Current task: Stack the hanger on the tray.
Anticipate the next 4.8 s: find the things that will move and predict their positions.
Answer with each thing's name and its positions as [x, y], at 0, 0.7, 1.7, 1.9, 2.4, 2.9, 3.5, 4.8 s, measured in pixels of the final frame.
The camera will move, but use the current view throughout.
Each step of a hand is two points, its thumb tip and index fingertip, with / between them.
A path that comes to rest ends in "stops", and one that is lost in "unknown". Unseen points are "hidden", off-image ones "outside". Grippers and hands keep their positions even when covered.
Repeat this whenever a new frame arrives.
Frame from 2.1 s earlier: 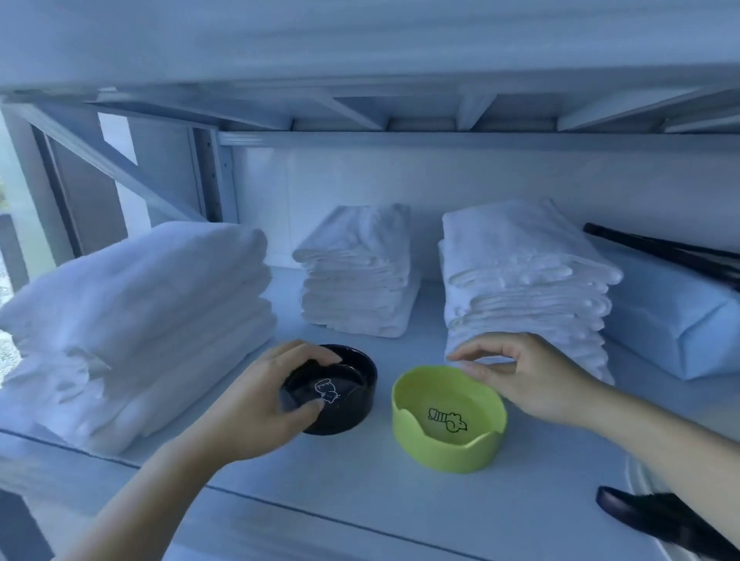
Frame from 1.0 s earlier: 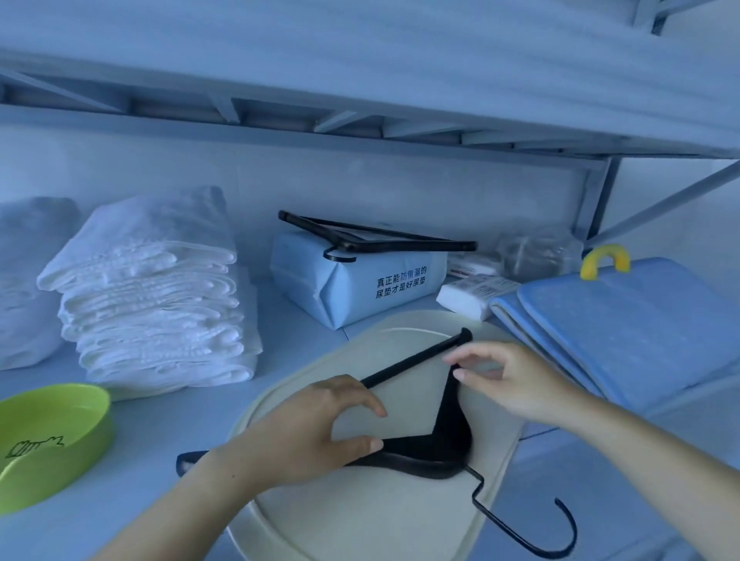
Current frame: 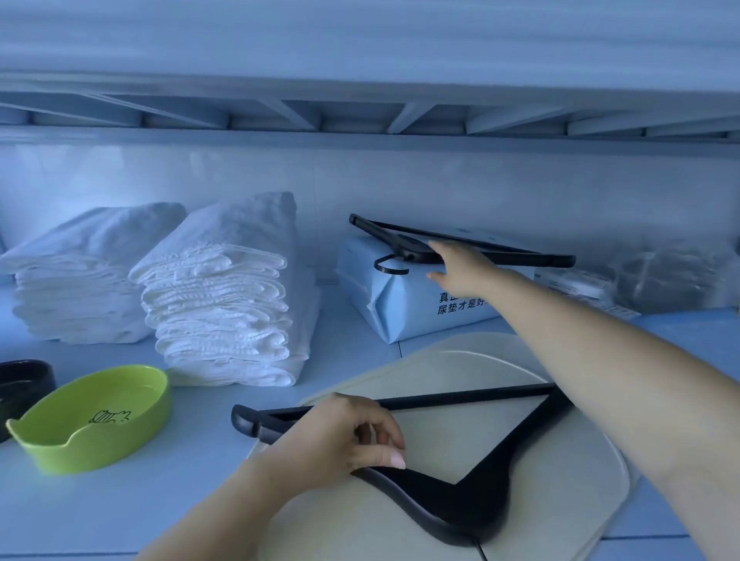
black clothes hanger: [451, 500] [458, 506] [458, 506] [458, 506] [458, 506] [458, 506] [417, 508] [420, 495]
black clothes hanger: [425, 251] [449, 277] [430, 428] [433, 433] [440, 440] [440, 441] [420, 450] [399, 479]
stack of cream oval trays: [445, 457] [445, 457] [445, 457] [445, 457] [434, 472] [448, 473] [431, 457] [469, 480]
left hand: [410, 463]/[403, 452] [386, 388]/[385, 367] [349, 491]/[362, 473] [323, 494]/[329, 472] [273, 477]/[262, 444] [269, 466]/[249, 449] [246, 433]/[254, 414] [362, 398]/[370, 387]
right hand: [430, 269]/[431, 238] [485, 287]/[461, 262] [504, 483]/[458, 439] [506, 483]/[463, 446] [471, 450]/[443, 445] [422, 510]/[409, 442] [391, 523]/[384, 457] [448, 399]/[451, 394]

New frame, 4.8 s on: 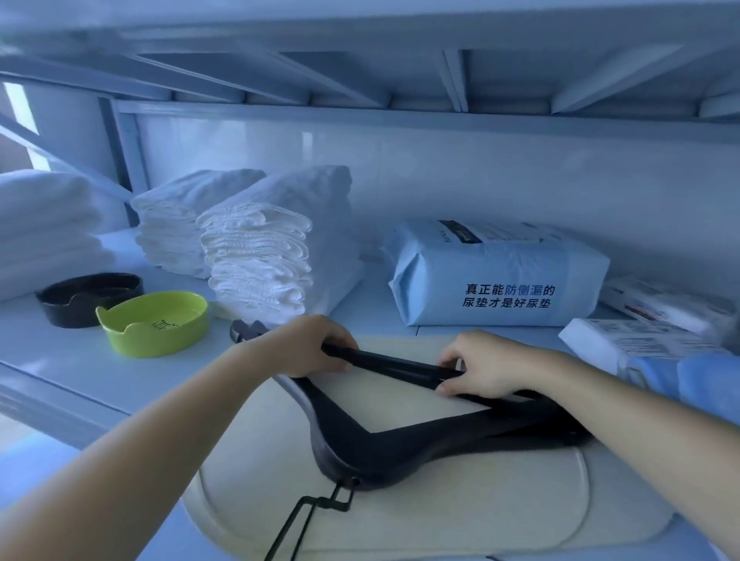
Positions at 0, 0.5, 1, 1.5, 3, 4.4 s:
black clothes hanger: [387, 472] [390, 470] [370, 457] stops
black clothes hanger: [370, 449] [388, 445] [372, 426] stops
stack of cream oval trays: [422, 474] [422, 474] [422, 474] [425, 441] [409, 445] [407, 418]
left hand: [348, 363]/[361, 356] [337, 368]/[334, 361] [356, 323]/[362, 327] [343, 331]/[354, 322] [299, 315]/[311, 304] [305, 514]/[326, 502]
right hand: [434, 388]/[443, 385] [416, 372]/[425, 366] [452, 337]/[453, 342] [462, 332]/[460, 329] [500, 338]/[498, 327] [454, 548]/[459, 519]

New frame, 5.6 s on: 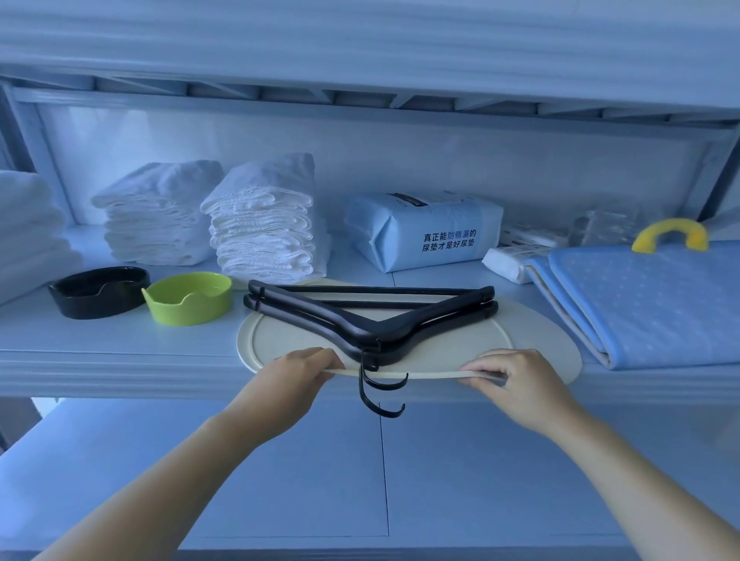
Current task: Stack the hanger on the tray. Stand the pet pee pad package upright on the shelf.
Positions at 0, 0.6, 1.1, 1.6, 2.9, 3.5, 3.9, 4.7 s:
black clothes hanger: [373, 349] [374, 352] [380, 353] [416, 356] [414, 362] stops
black clothes hanger: [373, 329] [374, 330] [378, 334] [415, 336] [423, 339] stops
stack of cream oval trays: [399, 338] [410, 355] stops
light blue pee pad package: [424, 230] [424, 230] [424, 230] [424, 230] [424, 230] [423, 233] [432, 227] [432, 207]
left hand: [330, 367]/[339, 367] [314, 342]/[342, 312] [342, 337]/[360, 304] [390, 334]/[405, 305] [375, 239]/[374, 233] [369, 231]/[368, 234] [403, 208]/[397, 220] [470, 216]/[444, 186]
right hand: [462, 381]/[459, 378] [435, 332]/[426, 306] [426, 337]/[413, 320] [470, 338]/[461, 330] [432, 259]/[432, 258] [468, 242]/[464, 240] [465, 248]/[459, 194] [460, 238]/[469, 163]

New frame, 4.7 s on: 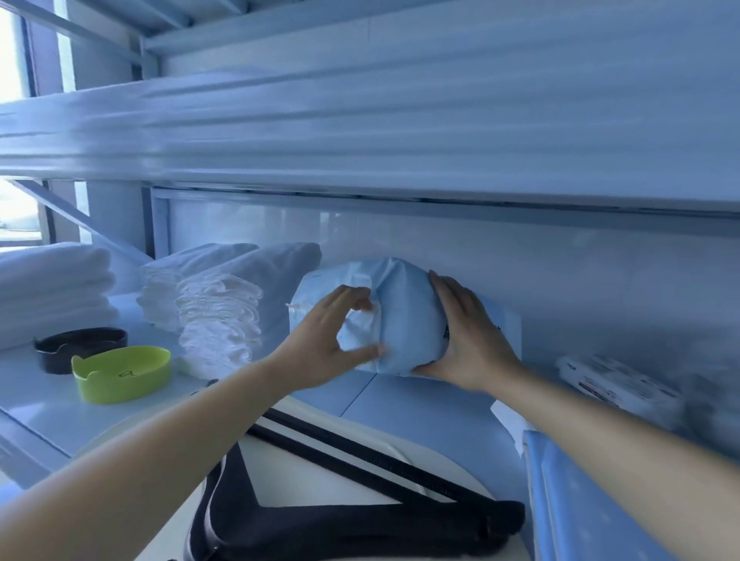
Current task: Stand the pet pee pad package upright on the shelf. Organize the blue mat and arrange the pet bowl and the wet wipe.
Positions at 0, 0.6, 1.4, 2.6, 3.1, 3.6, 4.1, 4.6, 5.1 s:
light blue pee pad package: [399, 318] [403, 309] [445, 314] [432, 306] [421, 304] [419, 297] stops
folded blue mat with yellow handle: [601, 515] [601, 515] [601, 515] [601, 515] [601, 515] [601, 515] outside outside outside
left hand: [388, 346]/[376, 297] [373, 273]/[377, 226] [386, 288]/[379, 275] [390, 321]/[393, 301] [386, 322]/[379, 300] [492, 365]/[489, 343] [607, 466]/[603, 459] [690, 537]/[666, 501] outside
right hand: [404, 371]/[432, 268] [417, 299]/[446, 227] [490, 312]/[515, 274] [458, 335]/[483, 299] [471, 350]/[474, 312] [587, 362]/[573, 342] outside outside unknown

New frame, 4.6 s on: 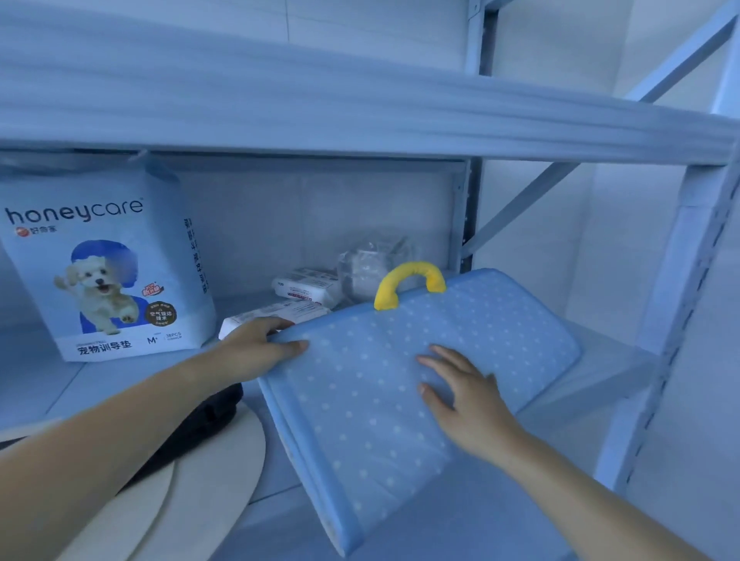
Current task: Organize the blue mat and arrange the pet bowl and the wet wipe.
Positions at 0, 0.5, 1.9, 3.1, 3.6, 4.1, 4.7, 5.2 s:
folded blue mat with yellow handle: [416, 387] [509, 401] [591, 353] [440, 279] stops
left hand: [312, 343]/[306, 333] [401, 366]/[389, 374] [547, 390]/[541, 368] [489, 383]/[476, 354] [344, 322]/[336, 296] [289, 332]/[274, 306] [284, 337]/[248, 322] [270, 338]/[250, 313]
right hand: [420, 383]/[414, 354] [512, 410]/[505, 375] [638, 434]/[577, 371] [522, 353]/[502, 338] [382, 325]/[369, 311] [311, 308]/[304, 294] [304, 324]/[295, 303] [304, 323]/[295, 301]

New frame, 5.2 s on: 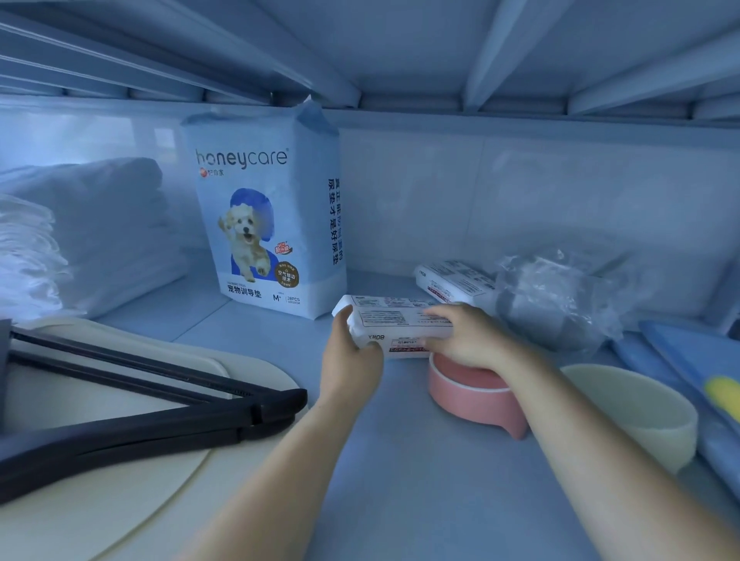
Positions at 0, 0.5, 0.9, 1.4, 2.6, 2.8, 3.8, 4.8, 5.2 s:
white wet wipe pack: [393, 325] [407, 326] [406, 318] [387, 305] [374, 297] [371, 310] [375, 351] [366, 339] [372, 343]
left hand: [365, 343]/[356, 302] [363, 347]/[356, 290] [362, 353]/[367, 285] [352, 349]/[352, 290] [357, 345]/[344, 271] [355, 339]/[335, 266] [367, 343]/[359, 319] [362, 339]/[357, 310] [395, 301]/[392, 288]
right hand: [419, 336]/[420, 303] [384, 366]/[381, 301] [381, 340]/[391, 311] [383, 313]/[386, 286] [423, 309]/[407, 252] [417, 310]/[408, 261] [384, 370]/[385, 331] [411, 347]/[413, 319] [454, 296]/[455, 285]

